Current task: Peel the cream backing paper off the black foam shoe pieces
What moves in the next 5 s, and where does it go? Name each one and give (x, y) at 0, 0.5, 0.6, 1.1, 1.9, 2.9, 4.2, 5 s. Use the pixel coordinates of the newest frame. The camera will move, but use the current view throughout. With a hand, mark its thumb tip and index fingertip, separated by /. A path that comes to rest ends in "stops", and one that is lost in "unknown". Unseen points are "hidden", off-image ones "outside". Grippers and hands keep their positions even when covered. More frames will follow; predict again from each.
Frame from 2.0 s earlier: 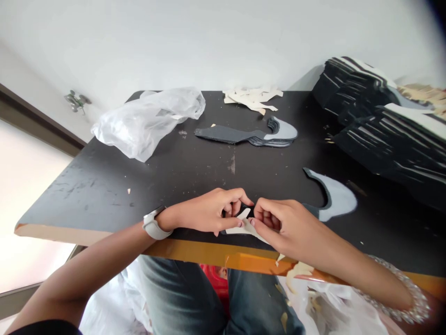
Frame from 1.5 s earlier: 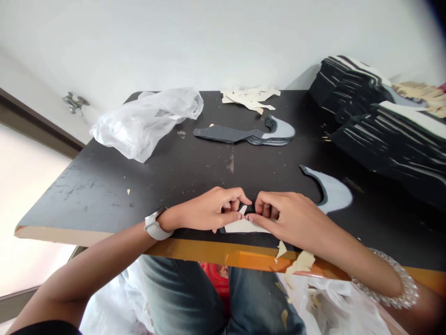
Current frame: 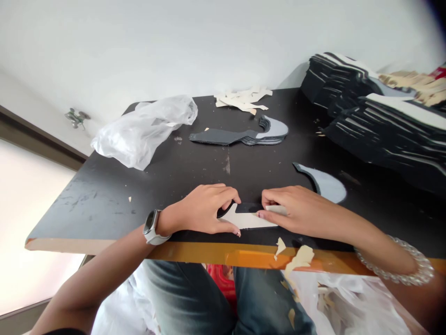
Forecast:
black foam shoe piece with grey toe: (323, 190) (320, 200) (323, 200) (326, 197) (325, 195) (326, 195) (326, 194) (329, 193)
left hand: (244, 234)/(236, 207) (241, 233)/(238, 209) (243, 236)/(235, 209) (243, 226)/(235, 225) (234, 208)/(235, 208) (232, 211)/(238, 207) (234, 211)/(236, 211) (237, 212)/(232, 207)
right hand: (260, 212)/(272, 215) (260, 237)/(277, 232) (261, 227)/(278, 227) (262, 220)/(274, 223) (259, 212)/(276, 215) (259, 213)/(273, 214) stops

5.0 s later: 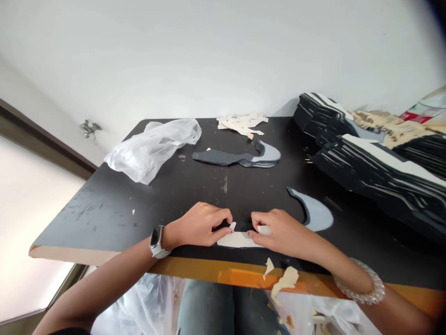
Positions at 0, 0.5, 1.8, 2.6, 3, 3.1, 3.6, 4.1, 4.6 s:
black foam shoe piece with grey toe: (311, 220) (316, 218) (313, 218) (303, 215) (305, 215) (305, 215) (305, 215) stops
left hand: (231, 231)/(228, 226) (235, 230)/(230, 228) (232, 233)/(236, 229) (232, 233)/(235, 231) (232, 233)/(234, 233) (232, 233)/(234, 233) (232, 234)/(233, 234) (232, 233)/(233, 235) (244, 238)/(239, 223)
right hand: (252, 232)/(262, 235) (252, 234)/(258, 235) (254, 240)/(264, 237) (258, 241)/(266, 239) (258, 240)/(266, 239) (258, 240)/(265, 239) (258, 240)/(265, 239) (257, 238)/(265, 238) (255, 238)/(266, 236)

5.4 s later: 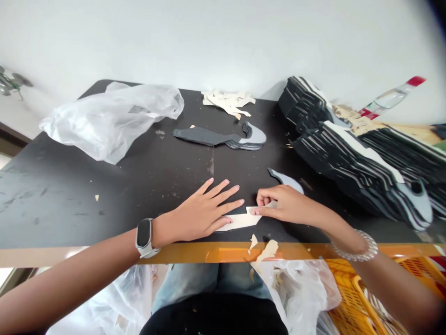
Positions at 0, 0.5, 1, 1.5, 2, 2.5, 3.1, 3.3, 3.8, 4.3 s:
black foam shoe piece with grey toe: (266, 210) (267, 211) (270, 210) (272, 210) (270, 210) (265, 219) (290, 230) (297, 238) (317, 235) (389, 161)
cream zigzag strip: (242, 220) (245, 219) (247, 217) (247, 218) (245, 216) (246, 220) (271, 217) (273, 222) (299, 214) (369, 142)
left hand: (231, 222)/(244, 204) (231, 221)/(245, 206) (231, 222)/(244, 207) (234, 238)/(245, 204) (232, 234)/(245, 208) (227, 227)/(247, 219) (223, 211)/(236, 193) (226, 214)/(237, 194) (231, 226)/(247, 199) (302, 291)/(313, 268)
right hand: (251, 212)/(263, 211) (267, 206)/(275, 207) (274, 201)/(283, 206) (278, 201)/(284, 208) (275, 200)/(284, 202) (262, 224)/(267, 216) (301, 246)/(293, 233) (310, 256)/(306, 244) (339, 254)/(338, 248) (396, 159)/(390, 157)

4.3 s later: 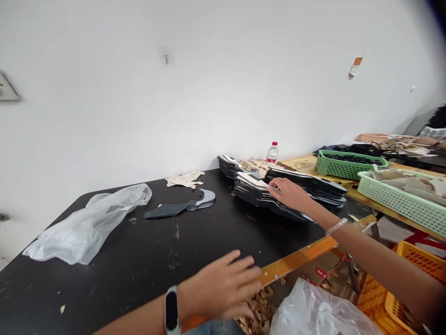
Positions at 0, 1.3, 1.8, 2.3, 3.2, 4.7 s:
stack of black, cream and grey shoe pieces: (270, 195) (264, 181) (234, 225) (232, 226) (237, 228) (215, 224)
left hand: (252, 311)/(259, 286) (214, 231)/(215, 221) (217, 253)/(213, 220) (218, 250)/(218, 220) (221, 246)/(218, 224) (199, 238)/(196, 224)
right hand: (271, 188)/(272, 187) (273, 191)/(272, 182) (240, 227)/(227, 223) (225, 253)/(218, 223) (244, 222)/(248, 204) (228, 200)/(225, 195)

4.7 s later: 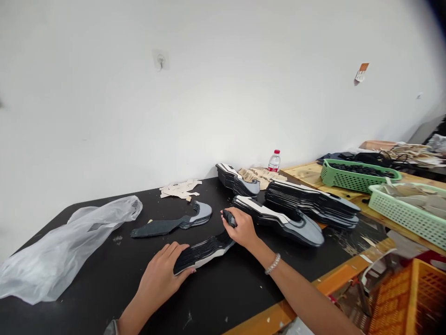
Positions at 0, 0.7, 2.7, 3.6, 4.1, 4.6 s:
stack of black, cream and grey shoe pieces: (209, 249) (203, 249) hidden hidden (207, 194) (211, 193)
left hand: (190, 266)/(188, 248) (181, 258)/(181, 240) (116, 262)/(119, 248) (119, 261)/(122, 249) stops
right hand: (225, 219)/(221, 214) (219, 224)/(223, 224) unknown

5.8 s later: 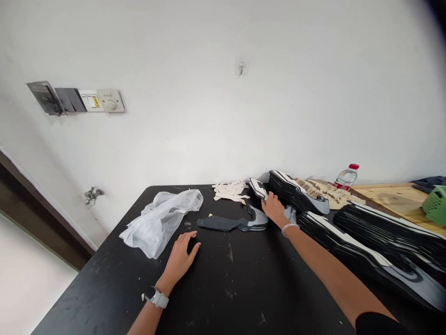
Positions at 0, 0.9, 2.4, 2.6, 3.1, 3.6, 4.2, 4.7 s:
black foam shoe piece with grey toe: (234, 222) (234, 222) (234, 222) (234, 222) (234, 222) (239, 222) (243, 261) (274, 282)
left hand: (198, 243)/(198, 233) (197, 243)/(198, 234) (198, 244)/(199, 234) (198, 244)/(199, 234) (211, 237)/(212, 223) (224, 228)/(225, 218) (220, 277)/(223, 259) (252, 297)/(249, 276)
right hand: (263, 202)/(267, 198) (263, 193)/(267, 189) (260, 196)/(265, 194) (259, 198)/(265, 192) (335, 239)/(343, 219) (324, 243)/(321, 228) (227, 198)/(228, 192) (232, 198)/(231, 192)

